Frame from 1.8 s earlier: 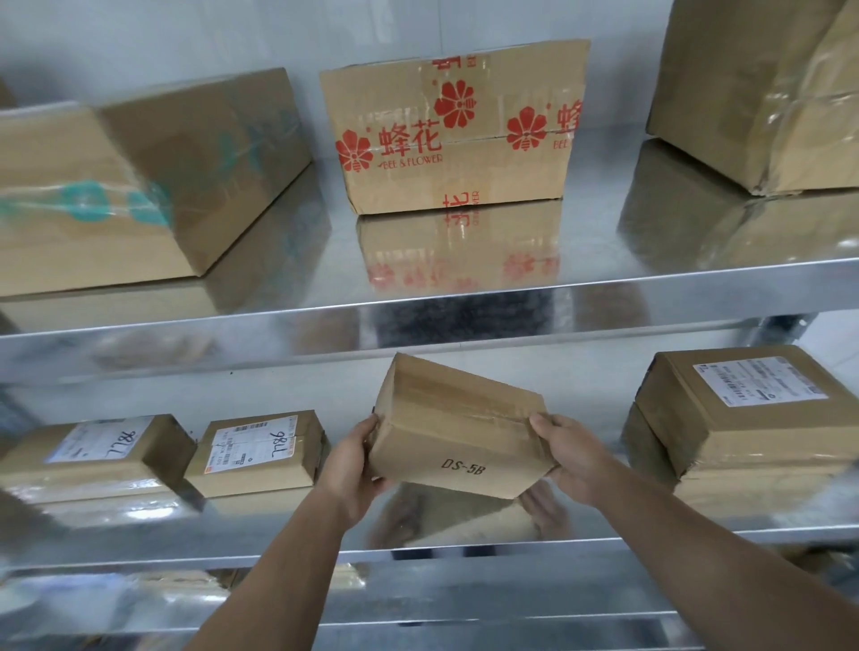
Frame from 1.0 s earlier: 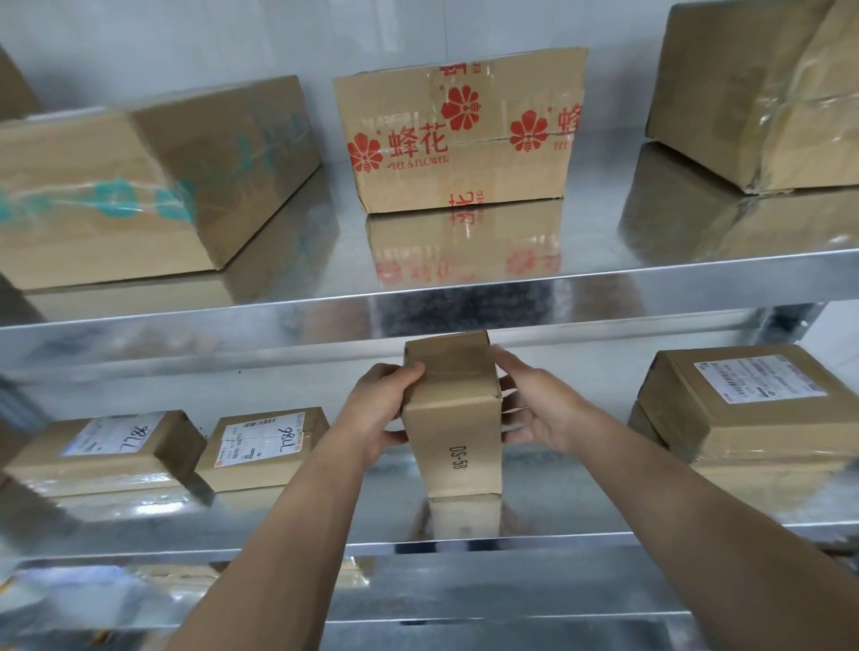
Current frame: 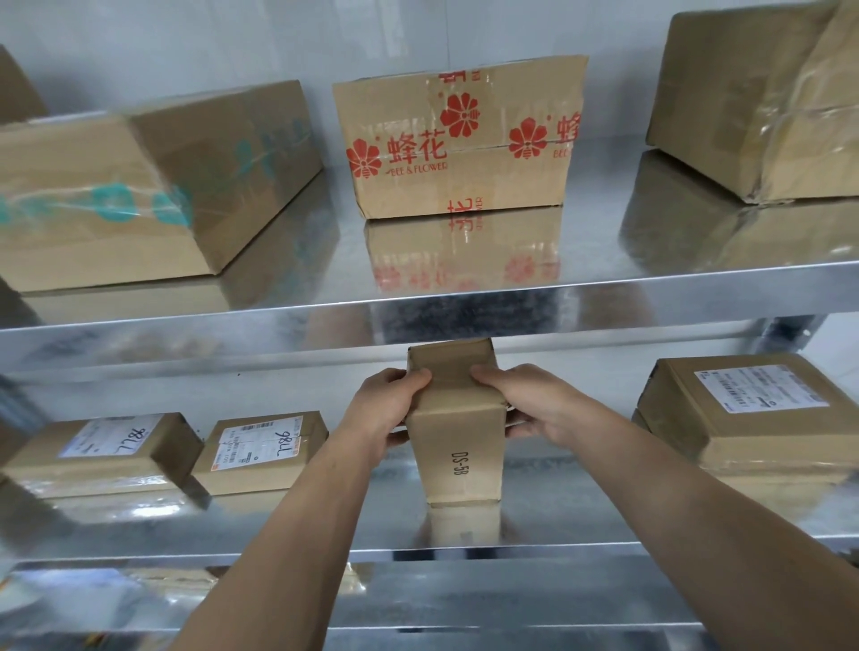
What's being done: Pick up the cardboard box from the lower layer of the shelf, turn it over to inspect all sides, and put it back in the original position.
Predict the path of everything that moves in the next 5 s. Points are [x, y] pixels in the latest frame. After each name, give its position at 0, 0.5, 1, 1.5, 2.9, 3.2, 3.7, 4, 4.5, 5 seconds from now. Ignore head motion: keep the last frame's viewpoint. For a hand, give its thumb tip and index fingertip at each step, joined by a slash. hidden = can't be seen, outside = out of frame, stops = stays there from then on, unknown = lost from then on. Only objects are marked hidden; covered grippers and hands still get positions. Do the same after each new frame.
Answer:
narrow cardboard box marked DS-58 with 7786 label: [456, 417] [458, 415] [459, 429] [465, 429] [463, 436] [469, 442] [468, 449] [469, 449] [473, 443] [462, 436]
left hand: [426, 368]/[427, 380] [398, 357]/[414, 368] [426, 419]/[423, 416] [433, 424]/[429, 409] [415, 438]/[415, 435] [426, 417]/[443, 437] [450, 438]/[449, 441] [446, 434]/[447, 439] [421, 451]/[412, 438] [421, 415]/[446, 421]
right hand: [471, 368]/[474, 397] [505, 344]/[490, 374] [490, 420]/[479, 411] [478, 422]/[485, 405] [469, 422]/[500, 381] [482, 431]/[481, 405] [483, 435]/[484, 419] [481, 432]/[479, 422] [511, 431]/[505, 417] [503, 437]/[480, 441]

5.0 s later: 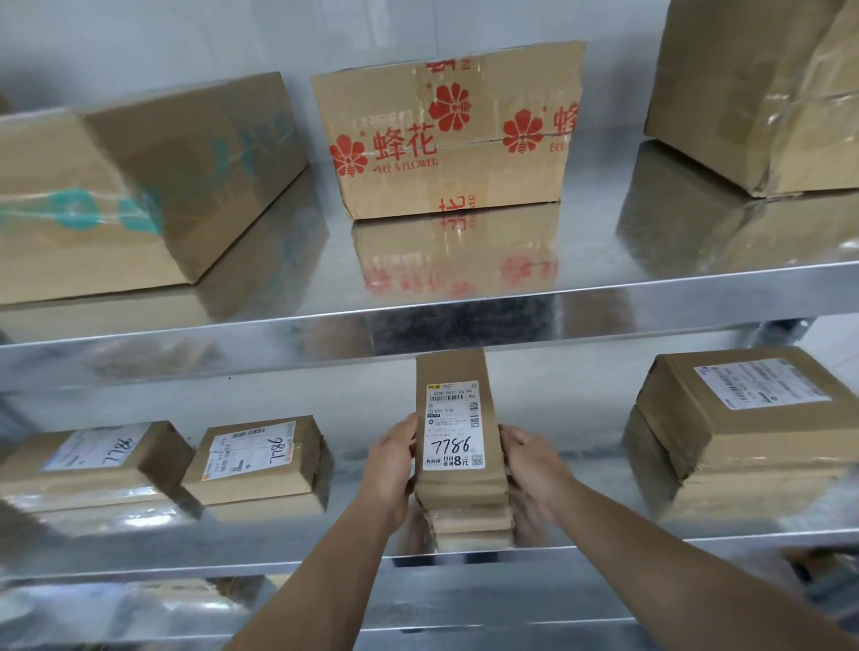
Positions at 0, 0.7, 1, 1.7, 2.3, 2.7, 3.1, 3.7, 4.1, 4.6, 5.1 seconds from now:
narrow cardboard box marked DS-58 with 7786 label: [459, 438] [455, 426] [454, 429] [453, 419] stops
wide cardboard box with white label and green characters: [752, 407] [752, 407] [752, 407] [752, 407] [752, 407] [752, 407] [749, 413] [724, 413] [724, 415] [728, 415] [711, 406]
left hand: [416, 419]/[442, 424] [428, 403]/[451, 409] [428, 405]/[439, 403] [416, 402]/[417, 391] [507, 478]/[513, 457] [632, 463]/[614, 443] [723, 414]/[711, 423] [683, 376]/[667, 388] [699, 384]/[706, 400] [712, 374]/[744, 397] [694, 370]/[721, 390]
right hand: [501, 438]/[478, 443] [481, 409]/[469, 407] [483, 412]/[474, 399] [493, 411]/[493, 414] [553, 476]/[543, 493] [721, 464]/[693, 473] outside outside/[854, 400] outside/[850, 399] [852, 363]/[819, 395] [844, 356]/[804, 386]

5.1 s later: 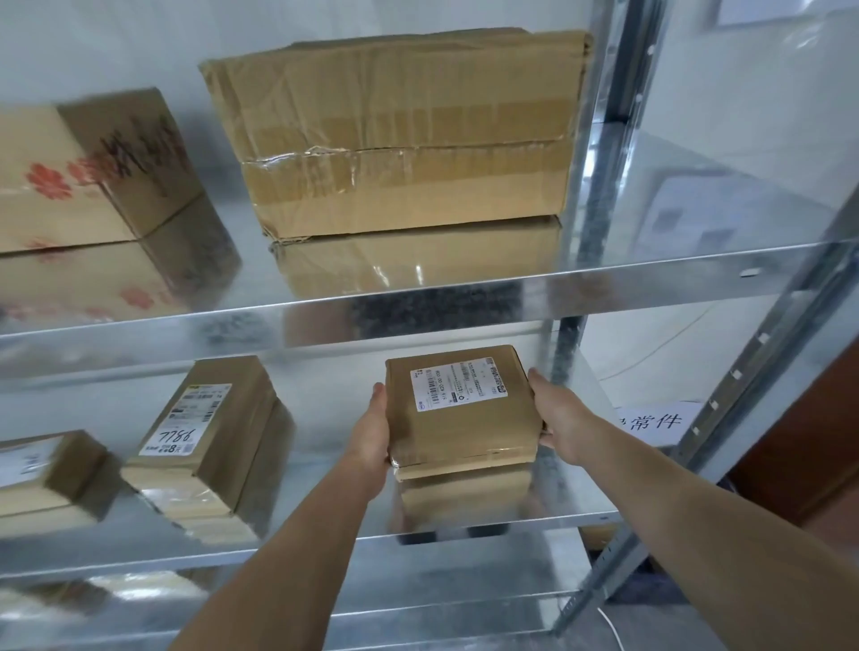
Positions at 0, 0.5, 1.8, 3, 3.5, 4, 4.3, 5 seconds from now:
left hand: [383, 382]/[416, 400] [368, 378]/[386, 394] [348, 368]/[383, 390] [345, 375]/[375, 392] [345, 376]/[373, 393] [342, 369]/[382, 387] [347, 372]/[370, 379] [401, 393]/[423, 396]
right hand: [529, 365]/[512, 392] [525, 356]/[505, 388] [532, 357]/[507, 390] [540, 347]/[513, 391] [537, 354]/[511, 396] [511, 367]/[507, 391] [523, 397]/[512, 404] [505, 395]/[473, 422]

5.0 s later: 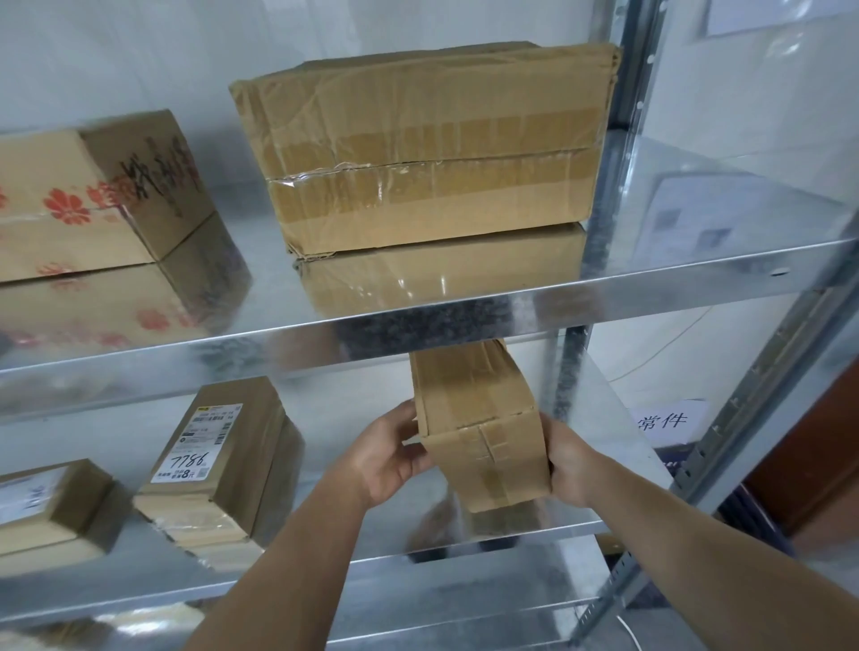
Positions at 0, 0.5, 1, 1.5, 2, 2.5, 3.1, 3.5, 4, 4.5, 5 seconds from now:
wide cardboard box with white label and green characters: [481, 424] [478, 430] [475, 433] [479, 452] [481, 450] [482, 448] [482, 445] [476, 432] [473, 448] [472, 437] [476, 431]
left hand: [421, 405]/[443, 407] [425, 406]/[443, 420] [422, 417]/[441, 429] [422, 413]/[439, 423] [421, 400]/[436, 414] [430, 399]/[437, 410] [427, 398]/[438, 402] [421, 395]/[435, 399] [405, 394]/[421, 394] [419, 399]/[434, 396] [426, 403]/[441, 398]
right hand: [524, 403]/[494, 432] [513, 431]/[506, 450] [510, 419]/[493, 420] [510, 419]/[485, 418] [509, 418]/[488, 399] [509, 408]/[488, 397] [511, 406]/[494, 404] [511, 411]/[493, 435] [505, 410]/[486, 418] [513, 406]/[495, 395] [514, 393]/[500, 392]

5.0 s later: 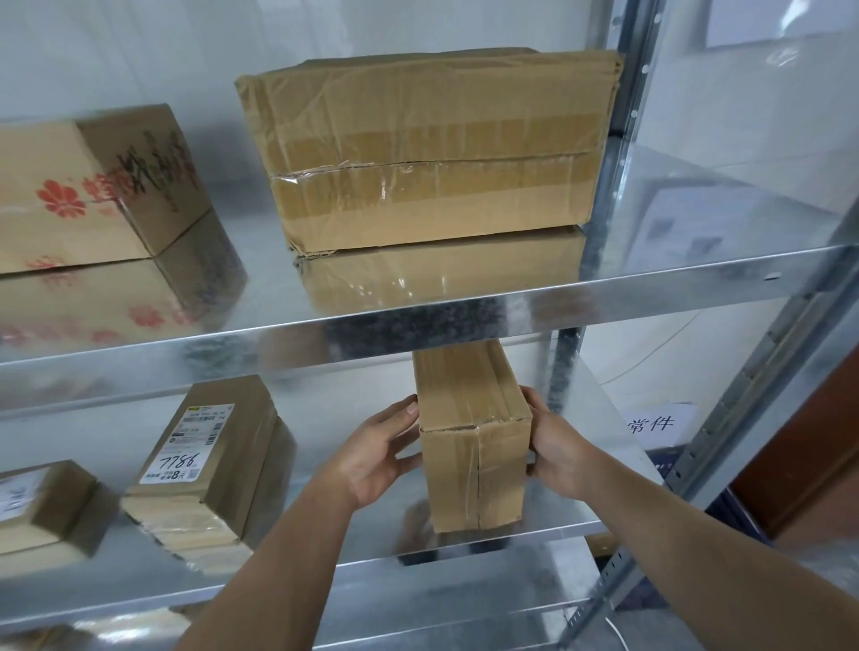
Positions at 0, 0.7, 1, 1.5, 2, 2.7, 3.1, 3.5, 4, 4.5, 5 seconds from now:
wide cardboard box with white label and green characters: [472, 432] [459, 430] [455, 421] [456, 447] [455, 443] [443, 439] [445, 420] [458, 429] [457, 432] [462, 440] [462, 441]
left hand: [423, 403]/[437, 399] [402, 383]/[430, 392] [387, 378]/[416, 391] [404, 384]/[424, 395] [404, 375]/[427, 391] [383, 394]/[399, 423] [339, 392]/[366, 423] [358, 383]/[381, 411] [370, 396]/[392, 413] [405, 413]/[396, 418] [410, 417]/[404, 428]
right hand: [510, 394]/[496, 394] [493, 385]/[482, 404] [494, 392]/[481, 397] [497, 396]/[497, 390] [497, 385]/[492, 380] [492, 402]/[512, 373] [526, 366]/[517, 374] [546, 372]/[504, 393] [529, 380]/[510, 398] [496, 404]/[512, 418] [496, 407]/[503, 422]

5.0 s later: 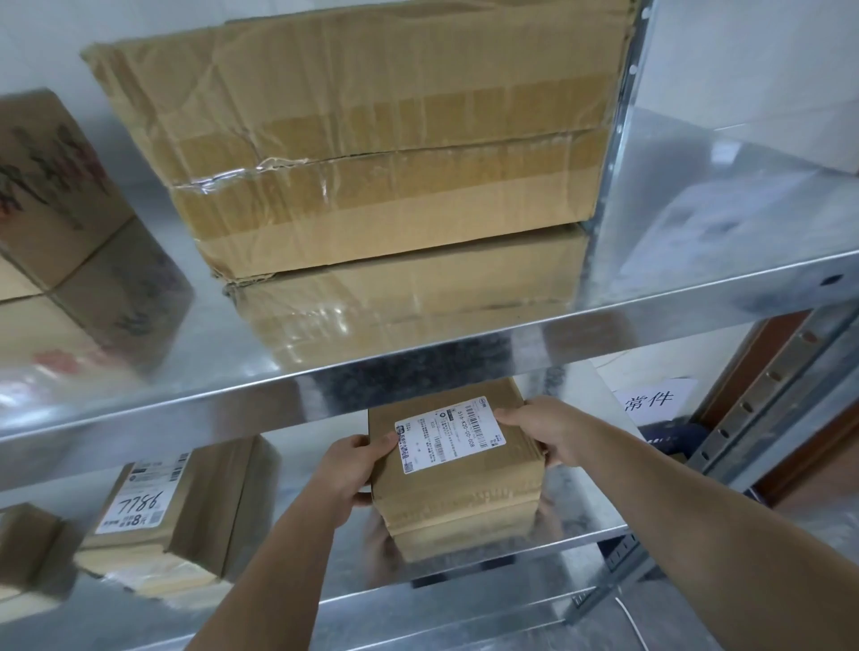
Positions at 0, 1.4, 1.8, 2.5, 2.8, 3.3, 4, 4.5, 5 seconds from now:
wide cardboard box with white label and green characters: [455, 454] [453, 440] [452, 435] [456, 442] [457, 443] [456, 441] [456, 426] [458, 428] [454, 441]
left hand: [396, 434]/[390, 444] [393, 435]/[391, 433] [366, 403]/[382, 417] [389, 408]/[388, 428] [389, 411]/[387, 426] [390, 414]/[388, 427] [384, 397]/[381, 413] [378, 386]/[388, 412] [396, 423]/[394, 444]
right hand: [490, 414]/[498, 428] [501, 392]/[506, 420] [522, 357]/[517, 403] [493, 400]/[506, 411] [493, 402]/[507, 407] [494, 402]/[508, 406] [500, 390]/[506, 396] [513, 367]/[507, 392] [494, 405]/[500, 419]

